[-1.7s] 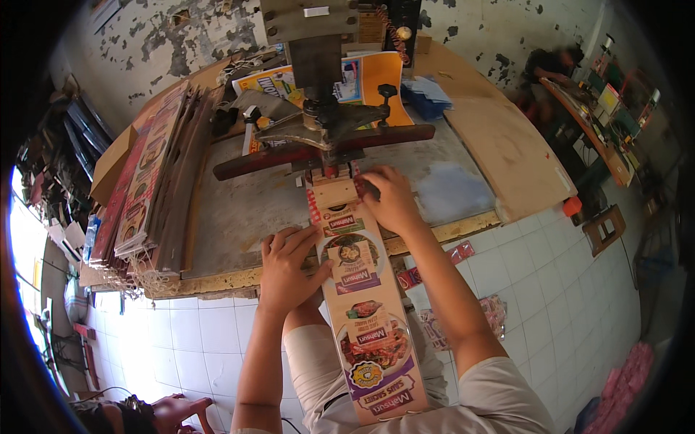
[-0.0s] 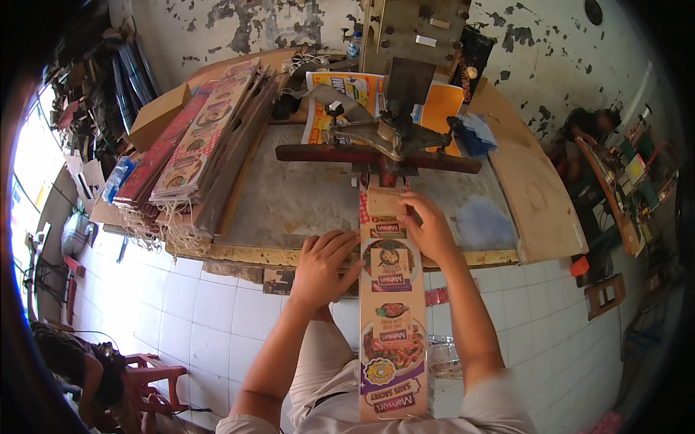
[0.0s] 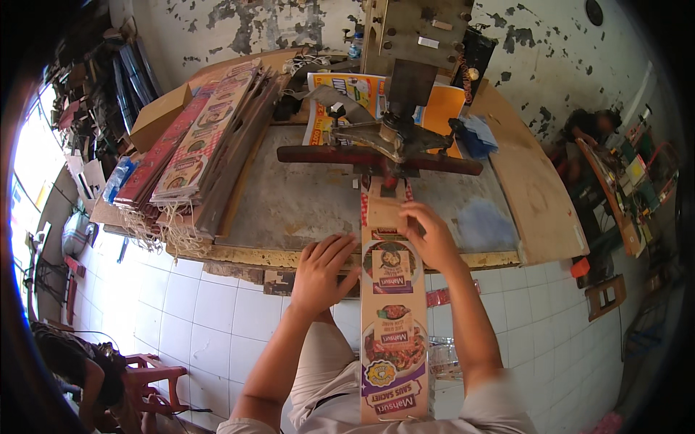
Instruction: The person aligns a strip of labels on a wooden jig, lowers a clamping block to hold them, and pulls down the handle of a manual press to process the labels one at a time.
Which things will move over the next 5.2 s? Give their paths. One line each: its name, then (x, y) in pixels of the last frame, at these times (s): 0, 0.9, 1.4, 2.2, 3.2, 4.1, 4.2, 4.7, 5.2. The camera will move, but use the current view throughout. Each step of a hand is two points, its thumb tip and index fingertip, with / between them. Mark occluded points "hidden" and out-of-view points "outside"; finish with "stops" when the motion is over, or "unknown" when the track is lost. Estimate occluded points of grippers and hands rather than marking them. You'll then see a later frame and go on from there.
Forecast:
small wooden jig block: (386, 209) (499, 224) stops
left hand: (358, 267)/(354, 242) (342, 278)/(337, 259) stops
right hand: (404, 227)/(403, 211) (465, 257)/(471, 243) (428, 277)/(430, 257) (429, 278)/(432, 258) (429, 279)/(435, 257) (429, 279)/(435, 257) (429, 278)/(435, 257) (431, 276)/(438, 255) (406, 275)/(405, 247)

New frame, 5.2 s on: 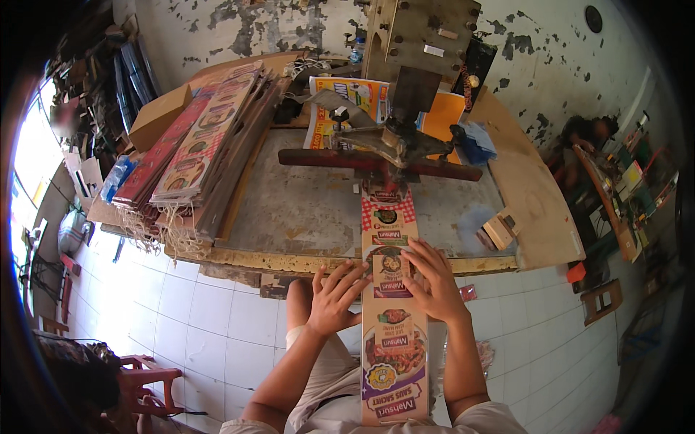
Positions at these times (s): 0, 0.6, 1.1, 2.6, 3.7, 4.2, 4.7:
long printed Mahsuri label strip: (392, 303) (393, 287) (390, 264) (389, 275) stops
left hand: (372, 304)/(369, 276) (369, 298)/(366, 261) (359, 286)/(366, 250) (361, 288)/(364, 260) stops
right hand: (406, 280)/(405, 252) (400, 266)/(409, 234) (393, 232)/(400, 204) (401, 254)/(409, 228) stops

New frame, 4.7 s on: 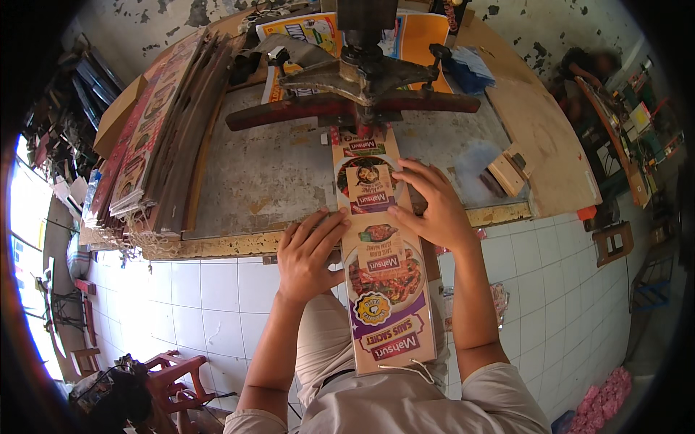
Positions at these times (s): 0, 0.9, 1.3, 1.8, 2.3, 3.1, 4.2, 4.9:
small wooden jig block: (507, 170) (507, 170) (507, 170) (507, 170) (468, 186) (394, 213) (388, 218) (388, 218)
small clear plastic piece: hidden hidden hidden hidden hidden hidden (493, 189) (533, 149)
left hand: (351, 255)/(346, 223) (349, 255)/(345, 222) (343, 256)/(345, 223) (342, 255)/(344, 223) (345, 255)/(344, 224) (336, 250)/(343, 226) stops
right hand: (392, 210)/(398, 176) (390, 211)/(397, 176) (391, 211)/(397, 176) (391, 212)/(397, 177) (441, 185)/(453, 164) (406, 259)/(402, 236) (484, 192)/(486, 181) (535, 152)/(529, 150)

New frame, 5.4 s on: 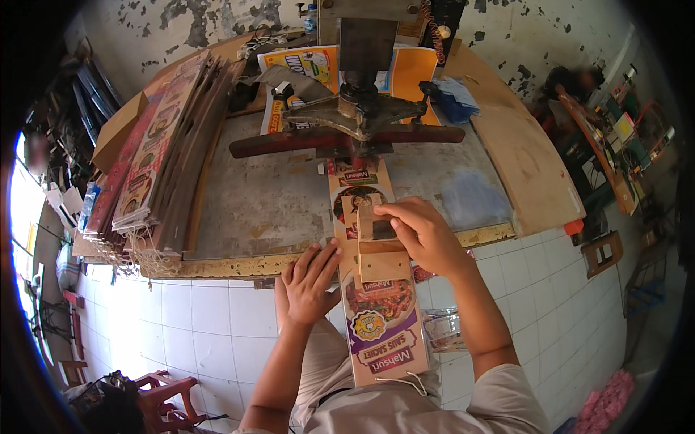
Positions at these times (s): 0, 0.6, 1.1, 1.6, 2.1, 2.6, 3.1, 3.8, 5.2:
small clear plastic piece: hidden hidden (499, 189) (392, 213) hidden hidden hidden hidden hidden
left hand: (331, 275)/(337, 251) (367, 252)/(361, 207) (368, 254)/(362, 214) (368, 257)/(360, 221) (376, 282)/(361, 231) (376, 287)/(361, 234) (377, 286)/(357, 238) stops
right hand: (394, 224)/(381, 209) (436, 226)/(431, 193) (496, 196)/(513, 176) (410, 236)/(401, 211) (399, 286)/(403, 222) (397, 295)/(405, 231) (396, 292)/(404, 227) (395, 290)/(403, 230) (395, 289)/(398, 233)

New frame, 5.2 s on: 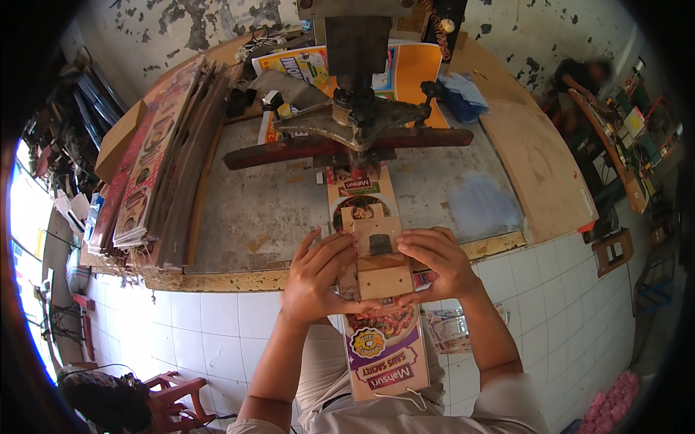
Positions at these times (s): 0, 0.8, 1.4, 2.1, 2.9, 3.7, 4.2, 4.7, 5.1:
small wooden jig block: (382, 258) (387, 248) (369, 246) (362, 196) (358, 192) stops
left hand: (379, 301)/(355, 251) (347, 289)/(342, 258) stops
right hand: (397, 303)/(400, 247) (396, 287)/(392, 266) (386, 280)/(379, 261) (367, 213)/(363, 194) (368, 215)/(366, 195) (394, 201)/(388, 185) stops

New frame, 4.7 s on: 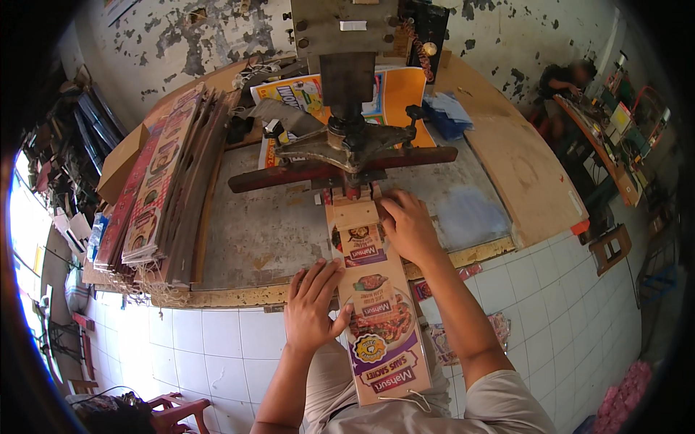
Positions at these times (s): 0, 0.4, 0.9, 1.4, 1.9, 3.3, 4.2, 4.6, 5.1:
small wooden jig block: (355, 209) (356, 209) (356, 211) (422, 236) (487, 211) stops
left hand: (348, 303)/(339, 270) (352, 303)/(340, 271) (351, 303)/(342, 269) (338, 312)/(326, 283) (338, 310)/(327, 283) (340, 309)/(329, 288) stops
right hand: (385, 219)/(382, 202) (387, 216)/(383, 199) (369, 227)/(365, 206) (435, 270)/(439, 253) (489, 225)/(500, 213) (421, 284)/(427, 261) stops

